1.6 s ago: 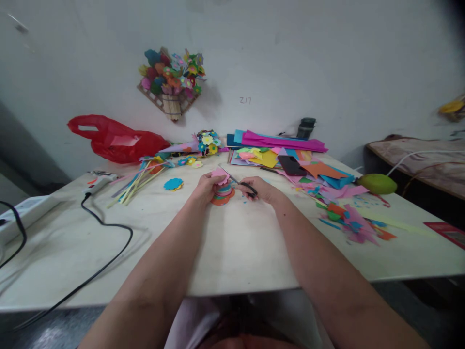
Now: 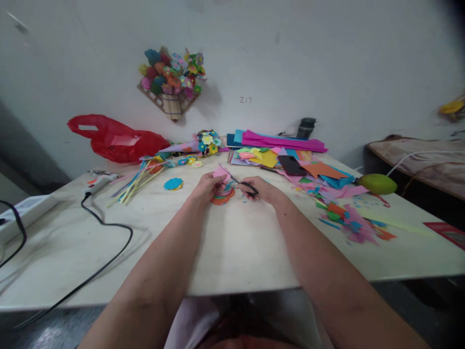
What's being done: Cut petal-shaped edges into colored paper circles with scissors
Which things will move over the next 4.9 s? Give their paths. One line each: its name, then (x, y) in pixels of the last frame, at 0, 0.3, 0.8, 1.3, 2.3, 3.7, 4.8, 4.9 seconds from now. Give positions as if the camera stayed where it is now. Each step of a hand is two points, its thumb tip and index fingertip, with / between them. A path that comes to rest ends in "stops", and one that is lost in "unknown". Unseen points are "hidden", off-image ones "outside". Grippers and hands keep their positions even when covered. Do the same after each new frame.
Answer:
pink paper circle: (221, 174) (222, 175) (223, 176) (226, 178) (228, 179) (229, 180) (225, 181) (225, 181)

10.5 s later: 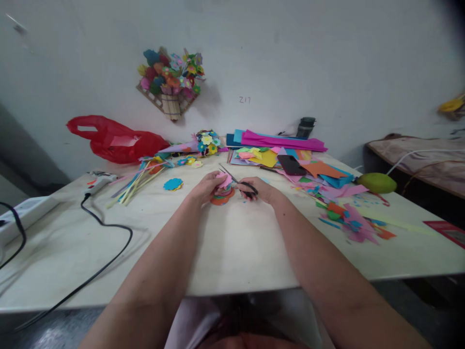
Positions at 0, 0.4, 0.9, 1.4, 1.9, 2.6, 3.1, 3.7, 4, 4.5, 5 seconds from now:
black-handled scissors: (238, 183) (238, 182) (237, 182) (236, 181) (236, 181) (236, 181) (236, 181) (240, 179) (243, 174) stops
left hand: (232, 176)/(224, 180) (228, 177)/(223, 178) (229, 177)/(224, 179) (228, 176)/(223, 177) (228, 174)/(223, 177) (228, 175)/(222, 176) (227, 174)/(222, 175) (232, 178)/(224, 180) (238, 186)/(232, 181) (237, 185)/(229, 183) (232, 177)/(225, 177)
right hand: (234, 186)/(241, 192) (233, 185)/(239, 191) (232, 186)/(239, 192) (229, 184)/(238, 191) (228, 185)/(237, 190) (229, 185)/(236, 190) (228, 186)/(237, 190) (232, 185)/(237, 184) (234, 183)/(238, 176) stops

